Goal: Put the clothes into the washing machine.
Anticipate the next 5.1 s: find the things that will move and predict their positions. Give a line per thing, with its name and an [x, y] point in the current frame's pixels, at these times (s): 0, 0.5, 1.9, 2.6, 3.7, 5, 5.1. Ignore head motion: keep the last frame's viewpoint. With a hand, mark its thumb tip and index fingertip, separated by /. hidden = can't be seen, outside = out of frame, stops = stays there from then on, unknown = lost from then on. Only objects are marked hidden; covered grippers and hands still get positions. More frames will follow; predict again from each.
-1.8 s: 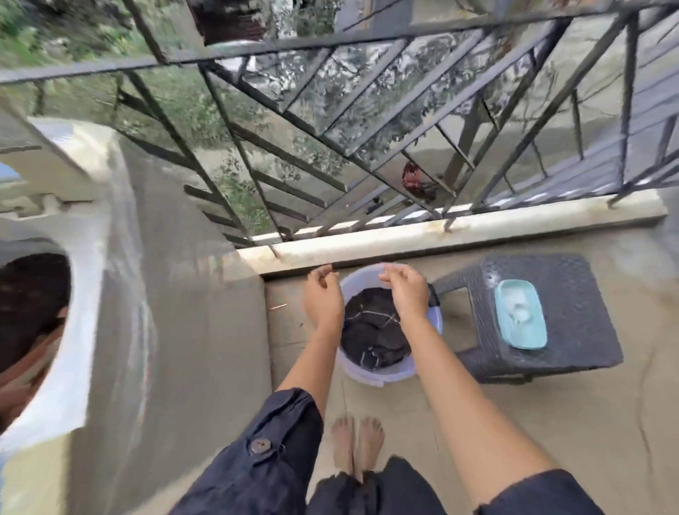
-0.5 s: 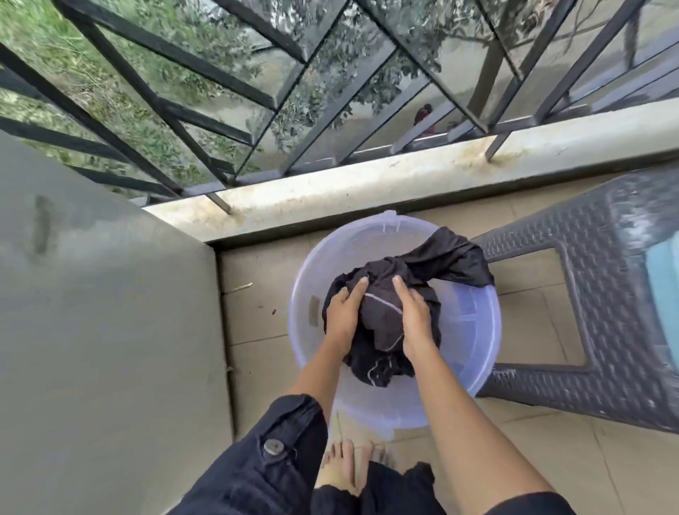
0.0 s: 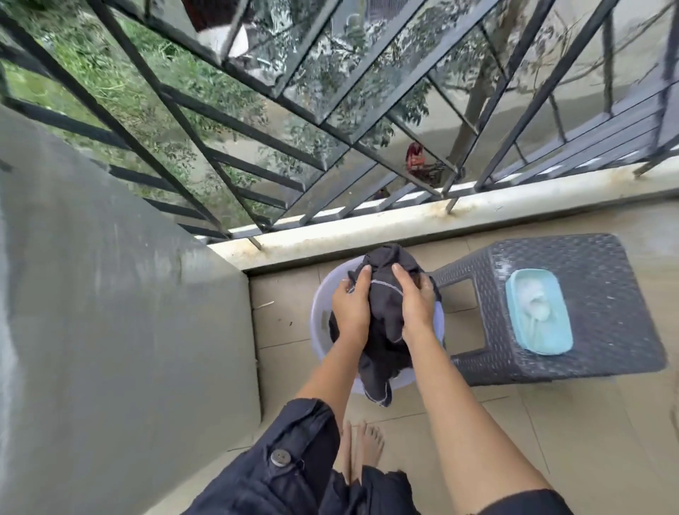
dark garment with white seams: [384, 315] [357, 318] outside outside hidden hidden hidden
large plain black garment: [433, 291] [433, 291] [433, 291] [433, 291] [433, 291] [380, 311] [378, 311]
left hand: [372, 269]/[378, 282] [321, 213]/[337, 248] outside outside [324, 262]/[329, 258] [348, 304]/[353, 315] [348, 298]/[361, 314]
right hand: [391, 261]/[404, 265] [366, 202]/[380, 221] outside outside [396, 252]/[385, 254] [372, 316]/[372, 318] [369, 310]/[371, 316]

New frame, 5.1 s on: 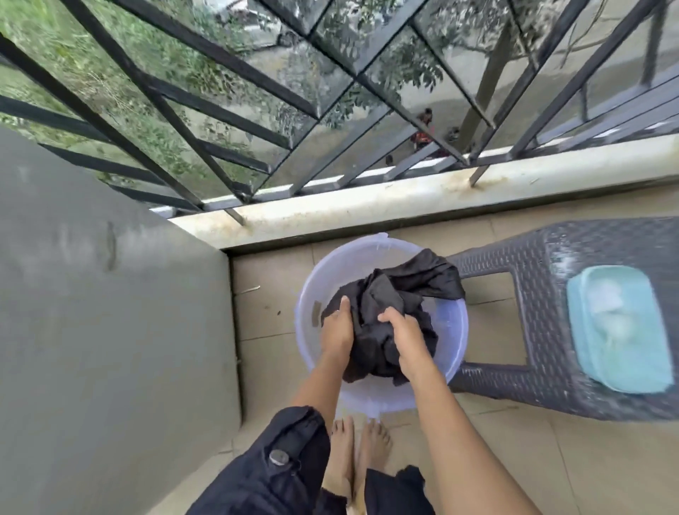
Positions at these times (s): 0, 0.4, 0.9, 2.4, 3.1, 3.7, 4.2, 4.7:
large plain black garment: [384, 312] [407, 322] [387, 439] hidden hidden outside stops
left hand: [345, 294]/[362, 316] [354, 270]/[397, 285] [367, 202]/[488, 243] unknown

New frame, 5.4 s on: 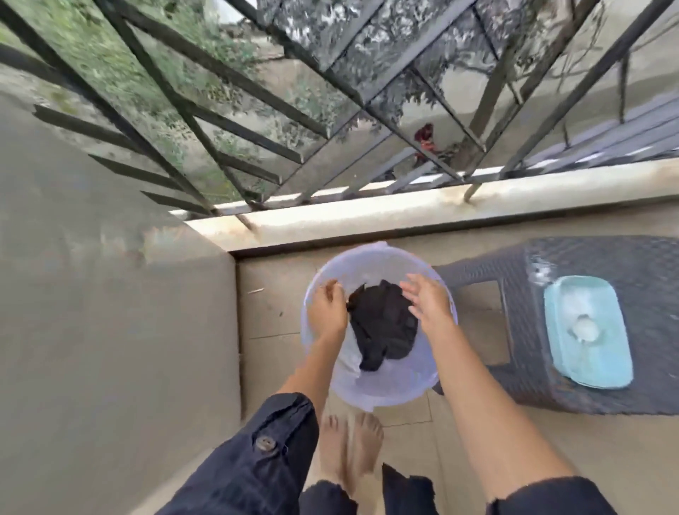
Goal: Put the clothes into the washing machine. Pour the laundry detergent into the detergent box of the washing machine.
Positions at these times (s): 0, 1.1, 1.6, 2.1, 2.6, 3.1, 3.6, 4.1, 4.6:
dark garment with white pocket lining: [380, 324] [370, 323] [394, 301] [370, 275] outside outside outside stops
left hand: [336, 286]/[339, 284] [358, 294]/[358, 310] [359, 258]/[371, 275] [188, 63]/[282, 204] unknown
right hand: [412, 279]/[402, 278] [364, 316]/[363, 315] [387, 278]/[388, 272] [332, 148]/[338, 186] unknown

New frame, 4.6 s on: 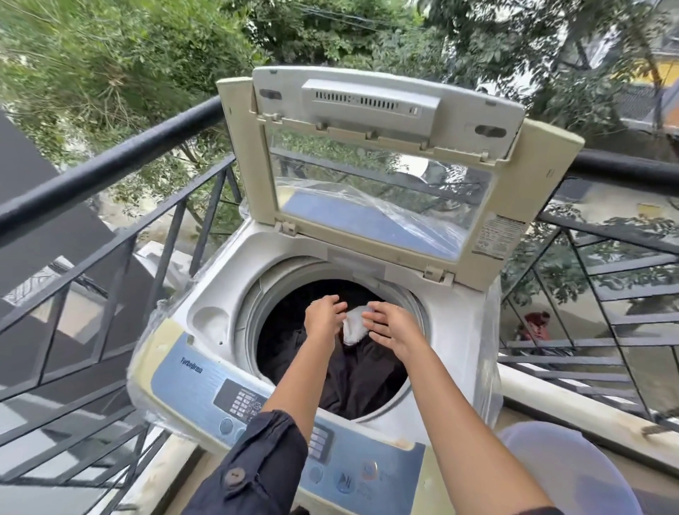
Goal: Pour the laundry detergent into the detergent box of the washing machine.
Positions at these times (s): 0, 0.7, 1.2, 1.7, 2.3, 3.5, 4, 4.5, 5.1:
left hand: [333, 299]/[340, 297] [323, 260]/[327, 268] [314, 251]/[329, 267] [311, 265]/[327, 282] [308, 260]/[325, 274] [422, 334]/[444, 335] [597, 468]/[610, 463] outside outside
right hand: [372, 305]/[365, 306] [370, 285]/[367, 282] [366, 261]/[368, 273] [368, 281]/[367, 292] [369, 275]/[370, 288] [482, 367]/[467, 358] outside/[668, 514] outside outside

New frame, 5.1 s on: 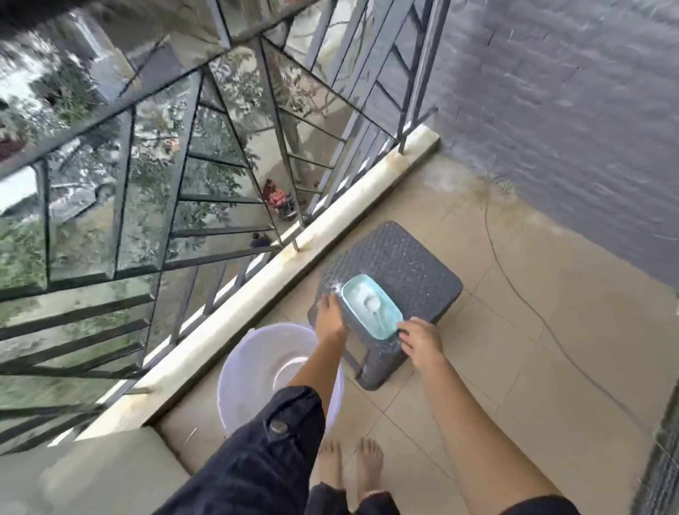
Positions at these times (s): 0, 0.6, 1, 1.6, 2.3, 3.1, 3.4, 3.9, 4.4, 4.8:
light blue detergent tub: [371, 307] [374, 308] [341, 322] [109, 499] outside hidden outside outside outside outside
small pale green scoop: [373, 306] [374, 309] [341, 323] [122, 482] outside hidden outside outside outside outside
left hand: [332, 295]/[332, 297] [345, 281]/[343, 292] [285, 307]/[294, 325] outside unknown
right hand: [394, 328]/[390, 322] [389, 329]/[393, 321] [386, 320]/[373, 303] [159, 450]/[141, 435] outside unknown

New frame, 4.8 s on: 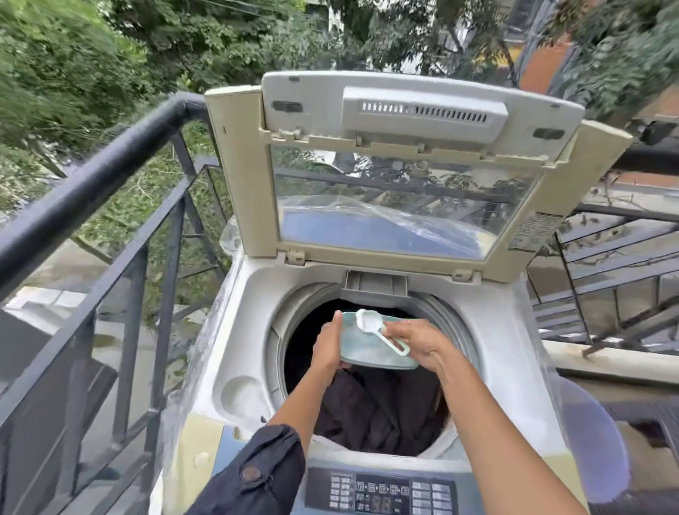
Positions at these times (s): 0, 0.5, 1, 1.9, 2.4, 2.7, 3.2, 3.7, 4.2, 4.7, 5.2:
light blue detergent tub: [379, 341] [380, 337] [377, 332] [383, 327] [393, 329] [414, 336] [481, 355] [638, 416] outside outside outside
small pale green scoop: [375, 325] [391, 277] [389, 272] [388, 253] [386, 295] [400, 324] [479, 349] [638, 409] outside outside outside
left hand: [338, 311]/[345, 325] [342, 302]/[349, 320] [339, 296]/[346, 313] [346, 293]/[356, 313] [352, 294]/[360, 317] [374, 299]/[380, 319] [438, 321]/[440, 335] [582, 375]/[572, 385] outside outside outside
right hand: [383, 337]/[377, 330] [395, 287]/[394, 278] [399, 279]/[398, 266] [402, 273]/[393, 252] [401, 303]/[395, 287] [412, 330]/[410, 316] [531, 343]/[542, 350] outside outside outside outside

